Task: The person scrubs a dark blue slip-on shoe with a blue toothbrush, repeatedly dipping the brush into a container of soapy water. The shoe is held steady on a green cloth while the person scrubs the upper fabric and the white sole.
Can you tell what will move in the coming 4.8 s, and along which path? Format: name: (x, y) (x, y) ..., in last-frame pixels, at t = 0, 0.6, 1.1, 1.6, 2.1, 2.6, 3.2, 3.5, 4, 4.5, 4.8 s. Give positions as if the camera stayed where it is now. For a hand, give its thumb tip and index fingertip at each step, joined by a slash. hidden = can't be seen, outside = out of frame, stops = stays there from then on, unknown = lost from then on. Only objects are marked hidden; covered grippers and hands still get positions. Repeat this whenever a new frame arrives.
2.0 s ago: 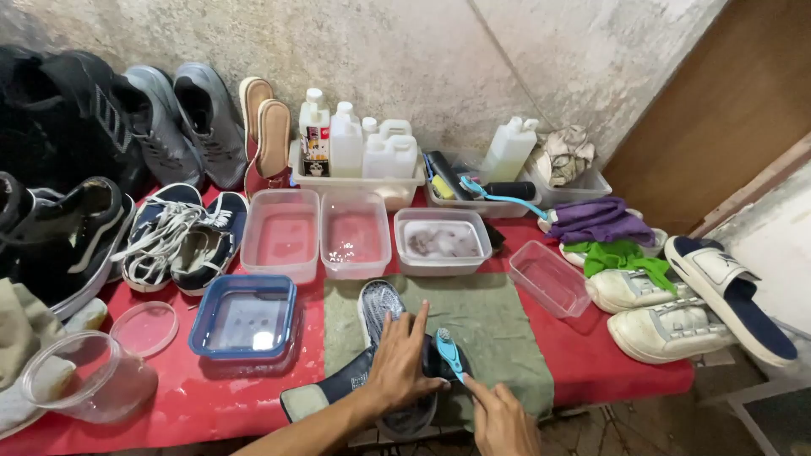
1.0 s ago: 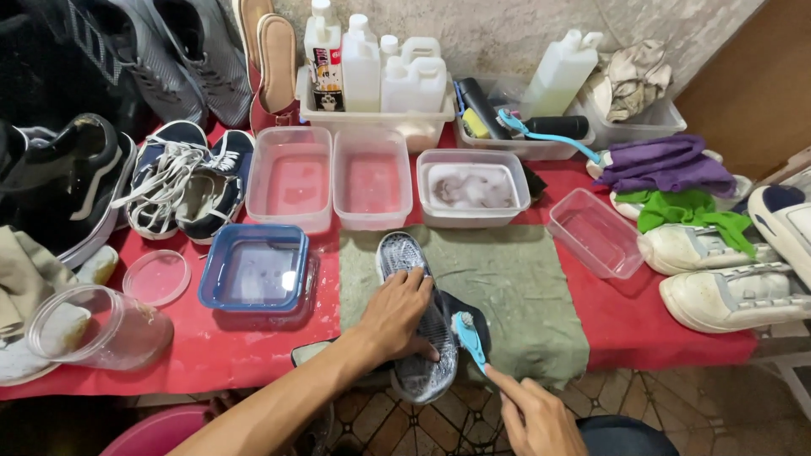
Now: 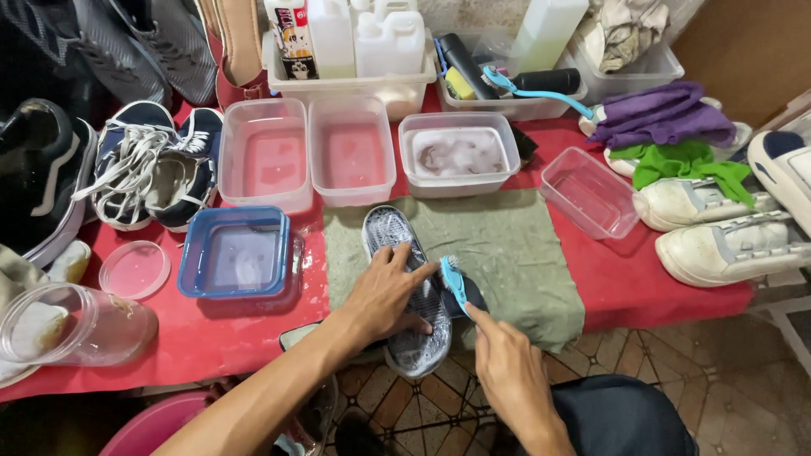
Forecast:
light blue scrubbing brush: (459, 293) (473, 327) (475, 296) (471, 311) (469, 323) (460, 304) (471, 317) (469, 303) (459, 259) (259, 240) (248, 254)
dark blue sandal with soapy ridged sole: (405, 291) (406, 293) (405, 291) (406, 292) (406, 293) (405, 292) (406, 292) (407, 291) (410, 289) (418, 276) (417, 280)
left hand: (427, 333)/(438, 260) (428, 334)/(440, 259) (428, 334)/(439, 260) (427, 338)/(419, 247) (426, 339)/(418, 243) (427, 337)/(421, 231) (429, 337)/(422, 243) (427, 336)/(430, 271) (437, 331)/(445, 271) (438, 299)/(438, 265) (446, 288)/(450, 265)
right hand: (482, 333)/(466, 304) (496, 381)/(481, 339) (491, 347)/(480, 308) (491, 355)/(477, 323) (499, 369)/(478, 338) (487, 346)/(467, 314) (493, 366)/(477, 331) (489, 348)/(475, 317) (485, 298)/(476, 273) (284, 245)/(283, 252) (276, 256)/(279, 265)

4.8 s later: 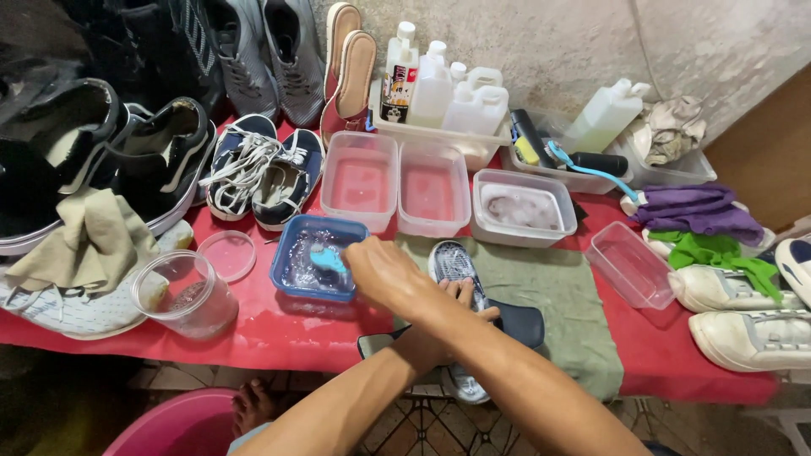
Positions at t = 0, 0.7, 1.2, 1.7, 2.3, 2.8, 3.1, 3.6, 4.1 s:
light blue scrubbing brush: (338, 263) (497, 292) (507, 332) (515, 362) (507, 323) (514, 354) (509, 329) (517, 371) (517, 334)
left hand: (489, 329)/(498, 307) (484, 366)/(488, 303) (477, 373)/(471, 296) stops
right hand: (363, 269)/(361, 278) (522, 327)/(507, 300) (532, 375)/(513, 346) (544, 408)/(520, 380) (531, 368)/(511, 334) (540, 412)/(523, 369) (534, 375)/(515, 342) (538, 421)/(518, 385) (534, 379)/(523, 345)

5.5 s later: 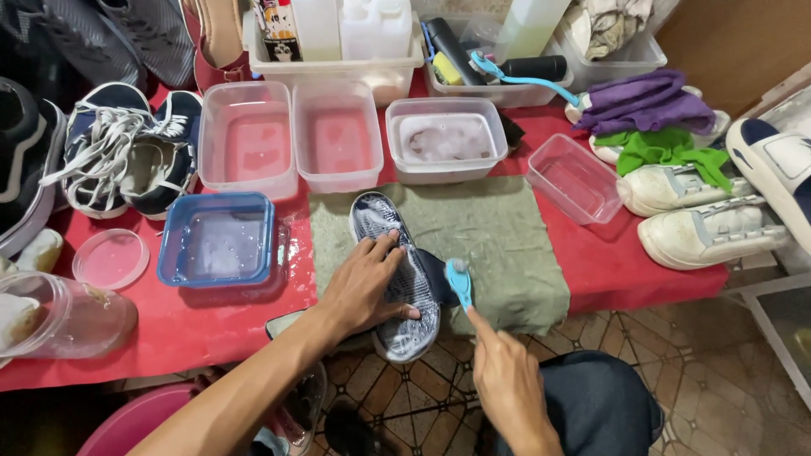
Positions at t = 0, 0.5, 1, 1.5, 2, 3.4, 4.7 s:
light blue scrubbing brush: (464, 295) (459, 286) (466, 317) (470, 297) (239, 233) (439, 271) (461, 307)
left hand: (418, 321)/(402, 251) (418, 322)/(401, 248) (418, 322)/(402, 251) (423, 320)/(404, 249) (417, 253)/(411, 252) (421, 321)/(403, 247) (421, 323)/(403, 248)
right hand: (482, 341)/(469, 307) (474, 328)/(462, 298) (484, 366)/(471, 326) (497, 334)/(483, 311) (261, 239)/(264, 238) (466, 311)/(447, 283) (481, 358)/(466, 319)

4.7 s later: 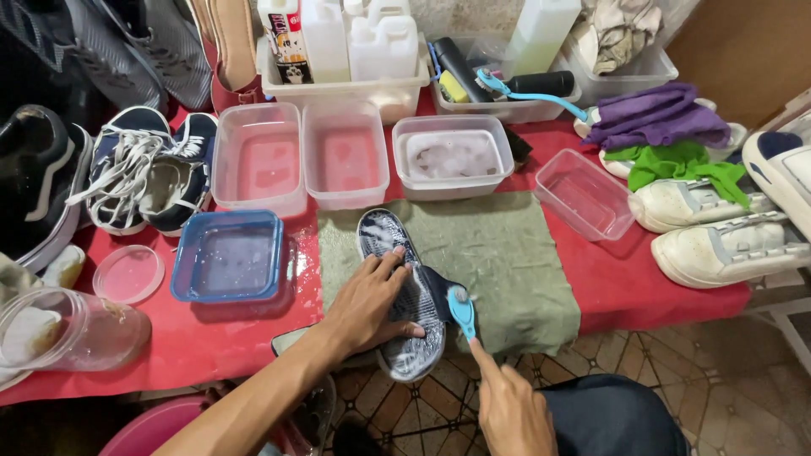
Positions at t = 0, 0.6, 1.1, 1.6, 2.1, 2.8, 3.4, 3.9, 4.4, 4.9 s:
light blue scrubbing brush: (466, 324) (465, 296) (473, 328) (476, 338) (463, 310) (458, 320) (451, 312) (457, 328) (472, 310) (248, 254)
left hand: (425, 340)/(408, 264) (424, 339)/(408, 264) (425, 339)/(408, 263) (426, 340)/(409, 266) (425, 338)/(408, 263) (428, 340)/(410, 264) (428, 340)/(410, 262) (428, 338)/(410, 265) (431, 337)/(412, 265) (402, 327)/(379, 262)
right hand: (486, 377)/(472, 337) (481, 341)/(470, 309) (491, 378)/(478, 340) (493, 385)/(485, 349) (480, 344)/(468, 324) (483, 361)/(465, 333) (481, 360)/(459, 325) (476, 366)/(463, 342) (494, 343)/(484, 320) (280, 259)/(275, 261)

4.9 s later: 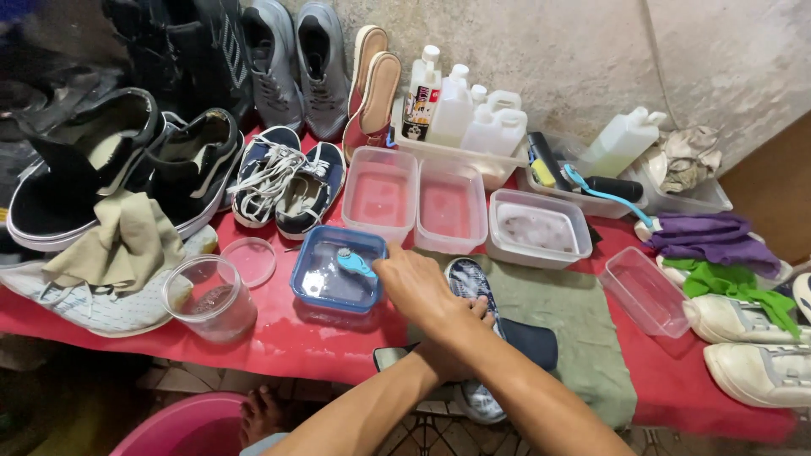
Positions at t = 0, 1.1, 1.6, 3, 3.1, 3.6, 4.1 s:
light blue scrubbing brush: (364, 269) (523, 382) (522, 360) (530, 400) (532, 372) (532, 364) (528, 406)
left hand: (471, 368)/(457, 304) (492, 388)/(486, 312) stops
right hand: (390, 279)/(383, 280) (547, 431)/(526, 397) (545, 405)/(524, 375) (544, 455)/(535, 410) (547, 419)/(534, 384) (544, 415)/(534, 377) (541, 448)/(529, 415)

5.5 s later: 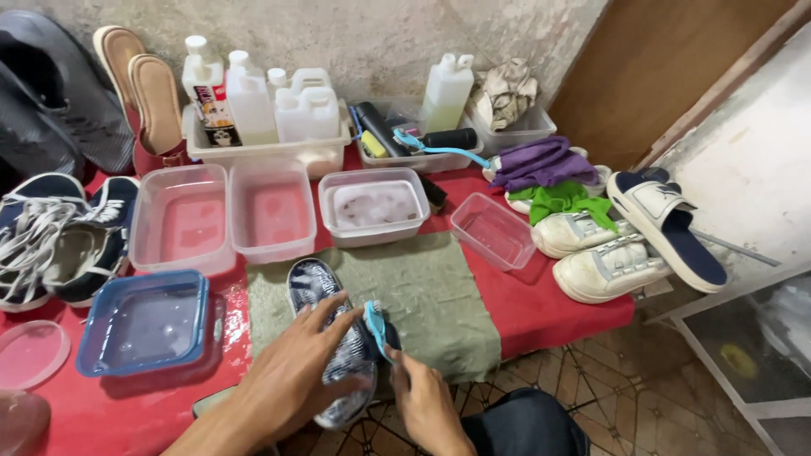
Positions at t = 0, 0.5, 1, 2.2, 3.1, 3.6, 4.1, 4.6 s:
light blue scrubbing brush: (379, 336) (376, 335) (380, 337) (381, 350) (377, 333) (379, 345) (384, 365) (390, 350)
right hand: (396, 364)/(386, 347) (391, 359)/(377, 346) (392, 366)/(381, 349) (388, 379)/(381, 344) (387, 362)/(374, 334) (390, 380)/(377, 346) (389, 398)/(379, 358) (395, 381)/(388, 345)

